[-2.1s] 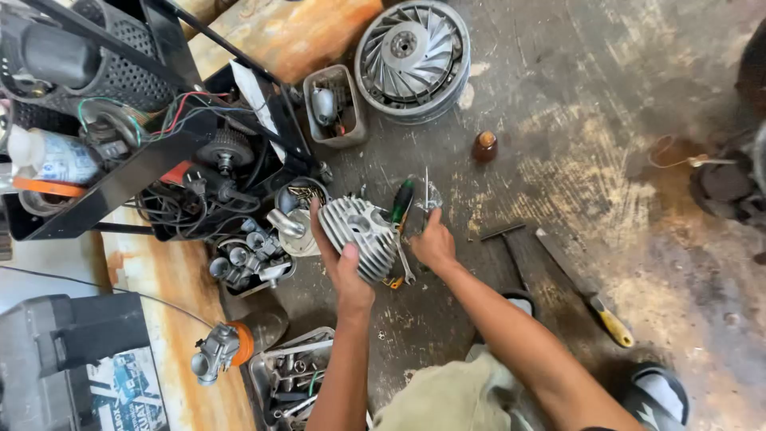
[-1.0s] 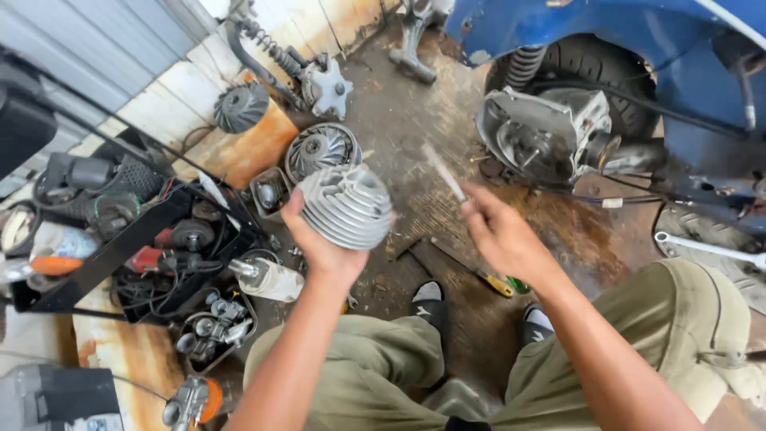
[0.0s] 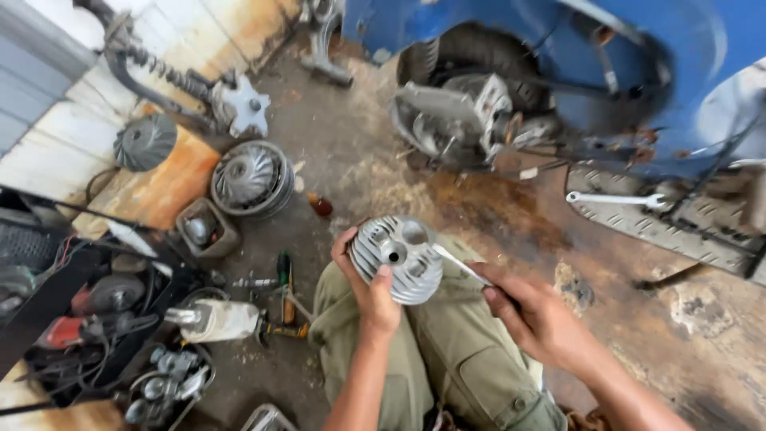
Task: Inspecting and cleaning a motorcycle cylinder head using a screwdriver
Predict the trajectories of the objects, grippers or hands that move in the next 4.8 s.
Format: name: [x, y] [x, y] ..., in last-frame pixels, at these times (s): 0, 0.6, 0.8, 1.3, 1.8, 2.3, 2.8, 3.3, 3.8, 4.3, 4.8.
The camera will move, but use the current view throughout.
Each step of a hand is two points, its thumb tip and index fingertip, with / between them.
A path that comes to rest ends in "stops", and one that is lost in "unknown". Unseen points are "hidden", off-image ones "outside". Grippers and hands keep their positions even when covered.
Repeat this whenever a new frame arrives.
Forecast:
finned aluminium cylinder head: [397, 259] [401, 276] [404, 270] [402, 265] stops
screwdriver with translucent green handle: [498, 289] [516, 286] [513, 283] [521, 286] stops
left hand: [382, 269]/[357, 231] [395, 290]/[386, 243] [401, 285]/[395, 241] [426, 287]/[408, 235] [436, 278]/[406, 232] [434, 276]/[407, 235] [434, 275]/[408, 236] [435, 274]/[408, 236] [437, 276]/[412, 239] [437, 272]/[420, 265] [437, 271]/[421, 266]
right hand: [490, 296]/[472, 268] [507, 298]/[476, 275] [504, 297]/[472, 271] [504, 298]/[472, 266] [513, 299]/[507, 273] [512, 298]/[530, 288] [511, 296]/[531, 295] [509, 298]/[526, 296] [510, 300]/[528, 296] [512, 296]/[527, 282] [511, 298]/[531, 287]

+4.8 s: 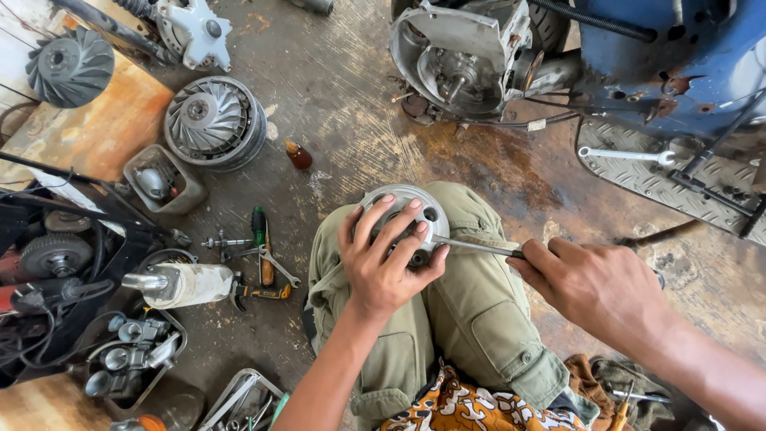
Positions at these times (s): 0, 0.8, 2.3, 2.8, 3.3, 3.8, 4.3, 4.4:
finned aluminium cylinder head: [406, 225] [408, 225] [413, 232] [412, 221] [411, 128] [437, 148] [471, 156] [466, 145]
screwdriver with translucent green handle: [533, 256] [531, 258] [515, 217] [501, 192] [478, 180] [474, 193] [515, 204] [515, 204]
left hand: [442, 238]/[426, 233] [445, 238]/[421, 230] [463, 263]/[391, 196] [446, 252]/[399, 183] [422, 168]/[417, 80] [432, 190]/[457, 114] [465, 211]/[480, 90] [465, 207]/[429, 84]
right hand: [521, 265]/[541, 253] [519, 264]/[543, 261] [506, 232]/[505, 214] [490, 204]/[494, 188] [476, 187]/[475, 177] [470, 191]/[472, 174] [515, 150]/[471, 141] [533, 146]/[477, 134]

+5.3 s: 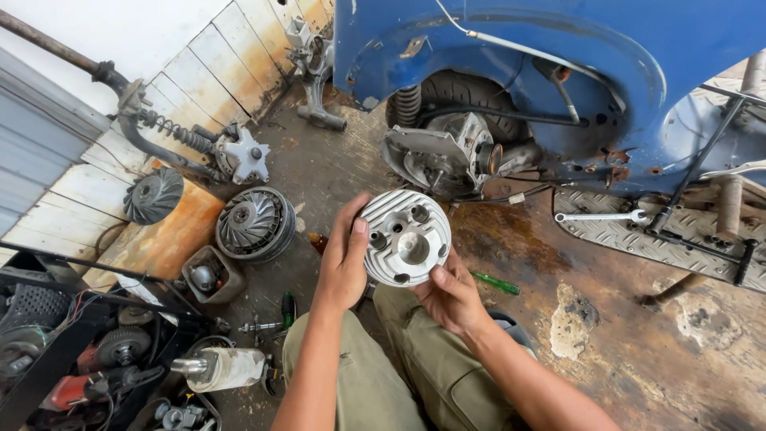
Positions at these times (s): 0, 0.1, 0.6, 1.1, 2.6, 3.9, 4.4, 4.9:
left hand: [360, 220]/[366, 192] [375, 236]/[363, 200] [406, 281]/[351, 215] [422, 285]/[357, 216] [417, 282]/[354, 229] [356, 272]/[343, 273] [422, 273]/[381, 246] [423, 271]/[379, 241]
right hand: [435, 270]/[423, 229] [437, 267]/[421, 228] [424, 276]/[420, 236] [420, 285]/[419, 249] [420, 284]/[414, 228] [432, 273]/[436, 215] [425, 272]/[432, 221] [419, 278]/[434, 221]

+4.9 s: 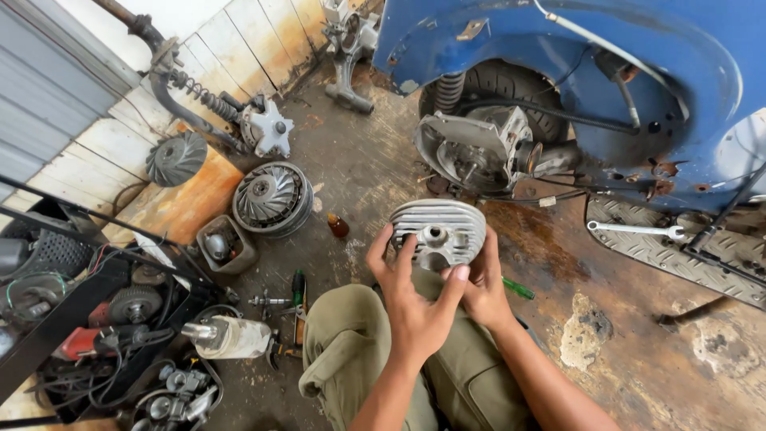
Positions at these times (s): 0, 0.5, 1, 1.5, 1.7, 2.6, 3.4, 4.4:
finned aluminium cylinder head: [437, 236] [444, 232] [435, 232] [432, 238] [432, 236] [423, 272] [406, 265] [398, 252]
left hand: [461, 271]/[418, 236] [372, 254]/[356, 229] [487, 275]/[454, 232] [478, 271]/[447, 238] [454, 264]/[443, 237] [402, 267]/[416, 250] [373, 257]/[393, 250] [369, 258]/[382, 250]
right hand: [447, 277]/[468, 220] [461, 271]/[468, 220] [458, 275]/[470, 221] [447, 277]/[466, 228] [439, 277]/[460, 225] [454, 312]/[451, 232] [431, 300]/[459, 222] [422, 295]/[410, 247]

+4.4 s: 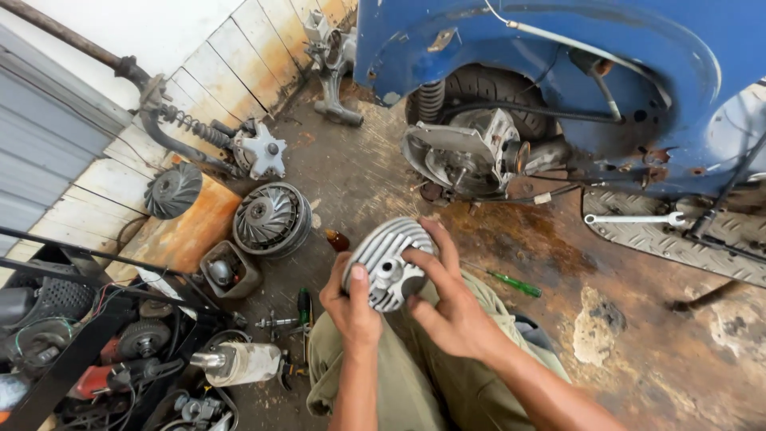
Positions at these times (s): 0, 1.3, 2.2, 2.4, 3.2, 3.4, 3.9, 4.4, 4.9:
left hand: [361, 271]/[375, 262] [360, 270]/[380, 275] [350, 285]/[371, 270] [360, 281]/[376, 266] [343, 288]/[366, 274] [351, 287]/[370, 271] [367, 278]/[374, 273] [376, 282]/[375, 266] [370, 278]/[372, 264]
right hand: [417, 304]/[400, 257] [405, 285]/[399, 266] [400, 298]/[403, 272] [400, 287]/[408, 280] [393, 300]/[408, 282] [398, 294]/[397, 272] [413, 284]/[405, 265] [407, 267]/[405, 274] [419, 263]/[423, 233]

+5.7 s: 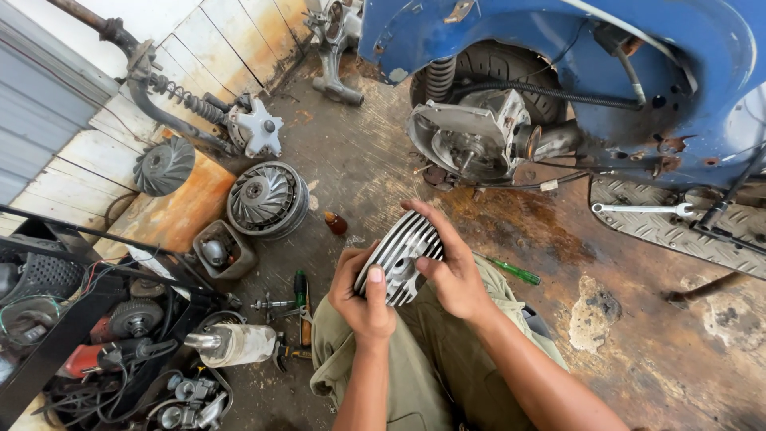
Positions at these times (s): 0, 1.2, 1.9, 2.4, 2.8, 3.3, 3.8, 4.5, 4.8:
finned aluminium cylinder head: [400, 256] [410, 186] [391, 196] [376, 207] [374, 219] [374, 235] [376, 245] [380, 246] [386, 247]
flat file with yellow and black handle: hidden hidden [468, 234] [462, 237] [491, 229] [441, 237] [417, 254] [418, 243] [434, 219]
left hand: [379, 266]/[386, 253] [407, 195]/[394, 163] [391, 199]/[377, 145] [361, 209]/[355, 162] [351, 229]/[348, 163] [360, 256]/[347, 181] [375, 262]/[342, 200] [372, 265]/[348, 200] [367, 261]/[361, 197]
right hand: [415, 262]/[413, 204] [426, 166]/[416, 121] [453, 210]/[449, 190] [467, 251]/[462, 229] [492, 254]/[490, 220] [451, 292]/[454, 240] [441, 316]/[425, 267] [435, 306]/[425, 244] [446, 281]/[438, 226]

